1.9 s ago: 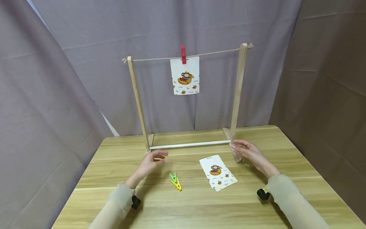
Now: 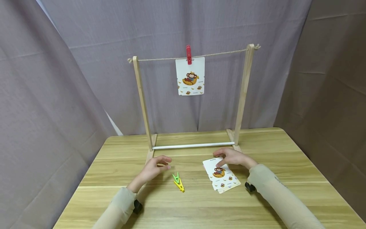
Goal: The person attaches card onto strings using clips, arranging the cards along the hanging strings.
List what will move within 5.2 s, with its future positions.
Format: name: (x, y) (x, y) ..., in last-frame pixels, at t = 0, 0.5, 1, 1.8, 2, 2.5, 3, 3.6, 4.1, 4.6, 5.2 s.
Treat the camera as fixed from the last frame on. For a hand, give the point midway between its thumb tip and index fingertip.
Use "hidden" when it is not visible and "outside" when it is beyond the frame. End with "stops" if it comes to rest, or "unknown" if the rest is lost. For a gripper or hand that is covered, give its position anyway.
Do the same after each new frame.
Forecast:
left hand: (177, 163) (177, 163) (177, 164) (179, 163) (180, 164) (184, 168) (184, 172) (184, 175) stops

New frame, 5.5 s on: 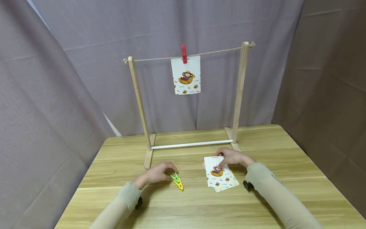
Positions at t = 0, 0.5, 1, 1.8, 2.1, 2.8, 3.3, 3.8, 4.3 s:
white monkey card: (220, 173) (219, 172) (219, 169) (219, 167) (219, 166) (219, 165) (220, 164) stops
green clothespin: (176, 178) (175, 178) (175, 177) (174, 177) (173, 177) (172, 175) (172, 173) (170, 171) (169, 166)
left hand: (182, 176) (180, 176) (180, 176) (179, 177) (178, 176) (178, 174) (178, 171) (177, 169) (175, 164)
right hand: (222, 162) (221, 161) (222, 158) (222, 155) (222, 155) (223, 153) (224, 152) (224, 152) (225, 149)

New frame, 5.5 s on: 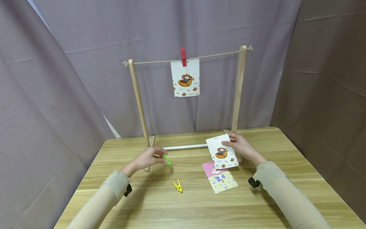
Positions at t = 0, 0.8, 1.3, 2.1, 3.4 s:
white monkey card: (222, 151) (225, 137) (227, 127) (230, 114) (218, 96)
green clothespin: (167, 160) (166, 153) (163, 144) (159, 123) (146, 105)
left hand: (174, 158) (173, 152) (170, 142) (166, 122) (153, 103)
right hand: (228, 140) (232, 126) (235, 118) (240, 104) (229, 84)

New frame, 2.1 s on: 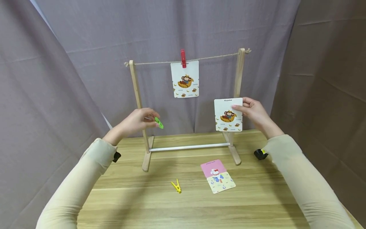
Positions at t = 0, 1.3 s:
white monkey card: (228, 115) (217, 97)
green clothespin: (159, 123) (146, 105)
left hand: (165, 122) (153, 104)
right hand: (238, 105) (228, 86)

